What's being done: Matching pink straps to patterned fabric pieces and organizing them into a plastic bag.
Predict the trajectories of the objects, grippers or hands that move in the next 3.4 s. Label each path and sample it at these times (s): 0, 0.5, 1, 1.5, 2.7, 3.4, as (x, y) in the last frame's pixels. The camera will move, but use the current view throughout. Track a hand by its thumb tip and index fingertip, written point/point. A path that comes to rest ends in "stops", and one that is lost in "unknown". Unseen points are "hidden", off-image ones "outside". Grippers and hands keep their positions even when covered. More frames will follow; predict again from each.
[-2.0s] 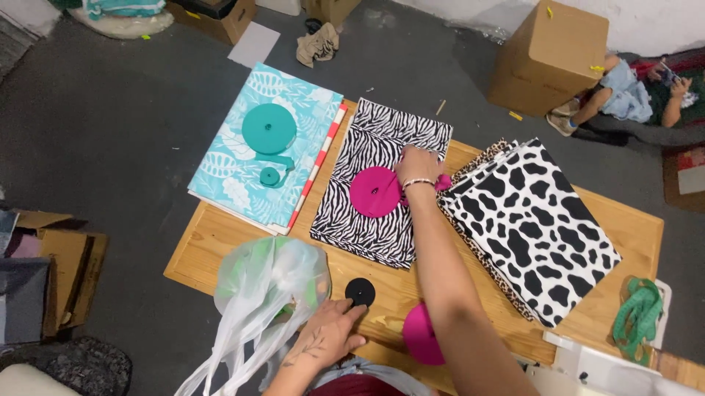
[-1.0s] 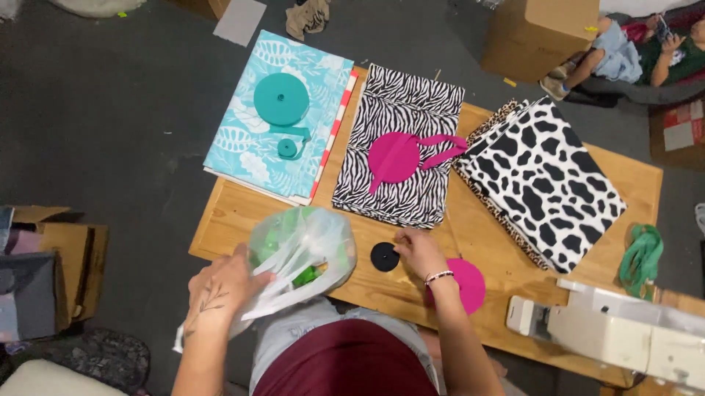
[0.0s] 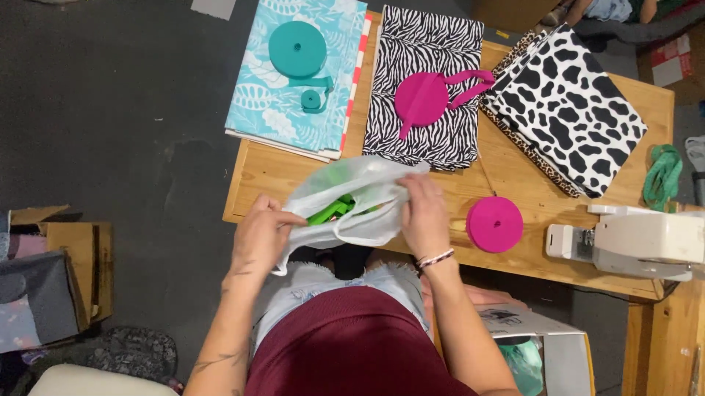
translucent plastic bag of straps: (347, 202) (345, 209) (347, 213) (353, 207) (360, 206) (368, 198)
left hand: (289, 225)/(305, 226) (288, 250)/(289, 233) (311, 262)/(298, 214) (317, 248)/(306, 204) (350, 265)/(365, 207) (352, 222)/(356, 185)
right hand: (411, 203)/(397, 183) (361, 233)/(367, 196) (366, 228)/(366, 195) (359, 193)/(366, 174) (384, 229)/(380, 228) (408, 234)/(385, 216)

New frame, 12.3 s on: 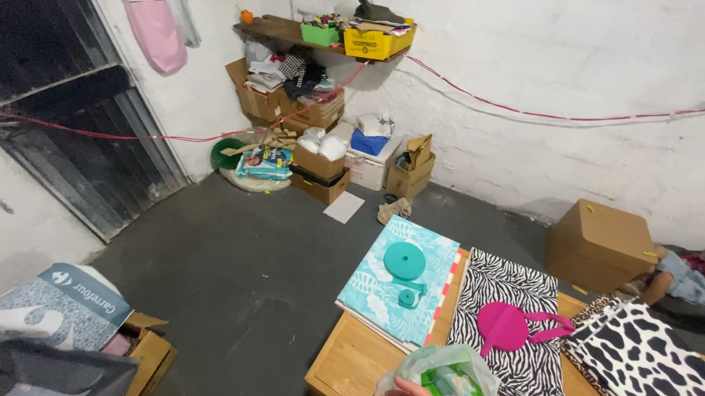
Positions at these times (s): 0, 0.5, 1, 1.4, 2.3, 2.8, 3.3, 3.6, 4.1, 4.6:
translucent plastic bag of straps: hidden hidden (454, 379) outside (530, 376) stops
cow-print and leopard fabric stack: (644, 352) (644, 352) (644, 352) (644, 352) (683, 391) outside (674, 380) (665, 390) outside outside

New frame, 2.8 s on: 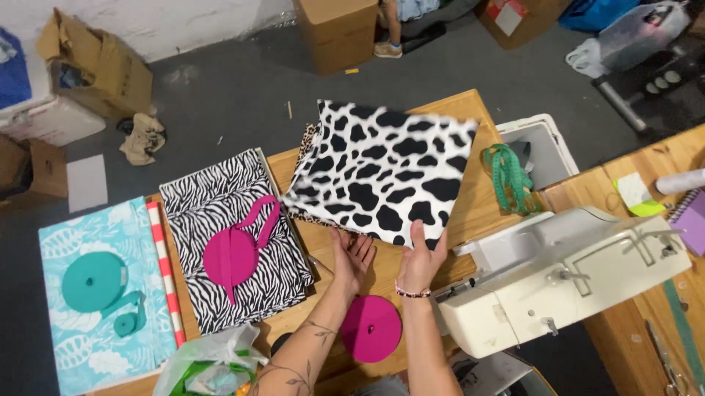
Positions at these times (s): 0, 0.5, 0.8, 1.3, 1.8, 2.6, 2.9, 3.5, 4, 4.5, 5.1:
translucent plastic bag of straps: (211, 365) (211, 365) (211, 365) (211, 365) (211, 365) (211, 365) outside outside outside outside outside
cow-print and leopard fabric stack: (383, 173) (376, 171) (376, 182) (384, 198) stops
small black strap roll: (281, 344) (281, 344) (281, 344) (281, 344) (281, 344) (281, 344) (281, 344) (289, 353) (297, 346) outside outside
left hand: (330, 225)/(351, 230) (359, 203)/(341, 216) (360, 205)/(342, 198) (341, 215)/(327, 202) (181, 303)/(167, 295) (128, 362)/(123, 340) outside/(121, 380) outside outside outside outside
right hand: (417, 223)/(434, 216) (415, 229)/(429, 226) (395, 244)/(409, 242) (384, 261)/(397, 253) (386, 258)/(399, 282) (263, 371)/(278, 364) (252, 381)/(262, 367) (274, 360)/(305, 327) (291, 348)/(310, 319) (247, 392)/(247, 387) outside

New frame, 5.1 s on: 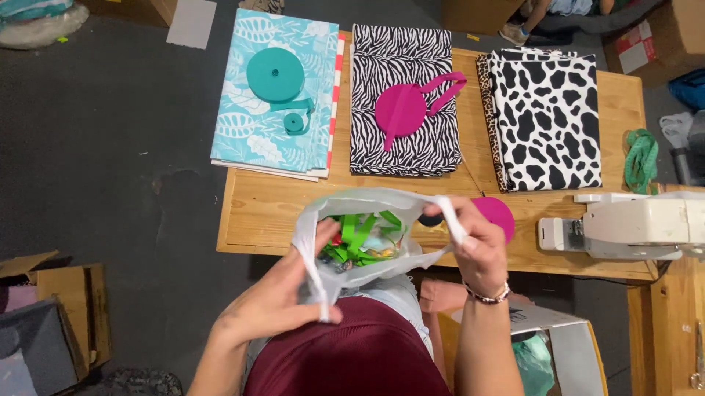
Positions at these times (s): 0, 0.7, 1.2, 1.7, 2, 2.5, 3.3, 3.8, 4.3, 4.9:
translucent plastic bag of straps: (359, 238) (350, 233) (357, 225) (369, 220) (358, 209) (371, 282) (373, 238) (380, 223) (379, 220) (344, 237)
left hand: (345, 315)/(342, 230) (396, 255)/(399, 228) (386, 245)/(390, 233) (319, 271)/(346, 235) (357, 255)/(354, 223) (383, 257)/(382, 213) (384, 220)/(388, 219) (377, 223)/(367, 217) (375, 214)/(378, 204) (371, 241)/(362, 218)
right hand: (461, 239)/(454, 249) (503, 264)/(489, 275) (470, 231)/(460, 238) (468, 198)/(466, 177) (362, 271)/(350, 222) (358, 229)/(336, 226) (437, 178)/(414, 178) (440, 184)/(414, 185) (321, 294)/(343, 294) (396, 229)/(392, 242)

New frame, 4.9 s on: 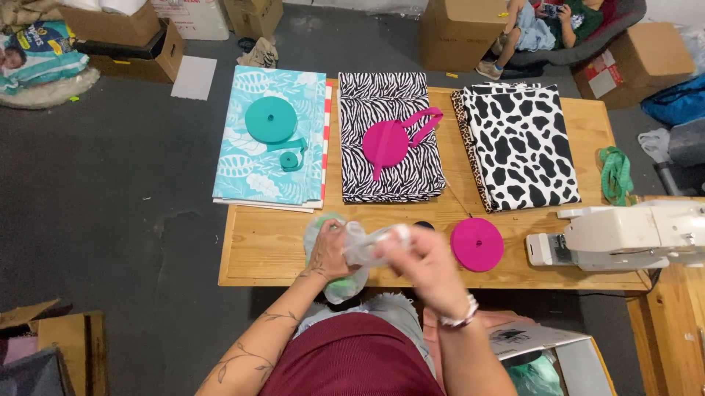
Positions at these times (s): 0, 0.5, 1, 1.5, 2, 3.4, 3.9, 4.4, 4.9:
translucent plastic bag of straps: (339, 259) (349, 273) (337, 275) (351, 231) (320, 244) (346, 230) (349, 228) stops
left hand: (366, 264)/(357, 242) (382, 284)/(363, 278) (367, 272)/(362, 259) (342, 196)/(350, 196) (339, 230)/(336, 231) (326, 228)/(309, 208) (348, 242)/(335, 206) (362, 263)/(347, 218) (364, 224)/(364, 223)
right hand: (382, 243)/(380, 256) (483, 198)/(487, 237) (494, 192)/(499, 225) (432, 202)/(425, 203) (367, 218)/(362, 226) (353, 230)/(361, 232) (414, 237)/(419, 227) (451, 249)/(488, 241) (361, 232)/(364, 228)

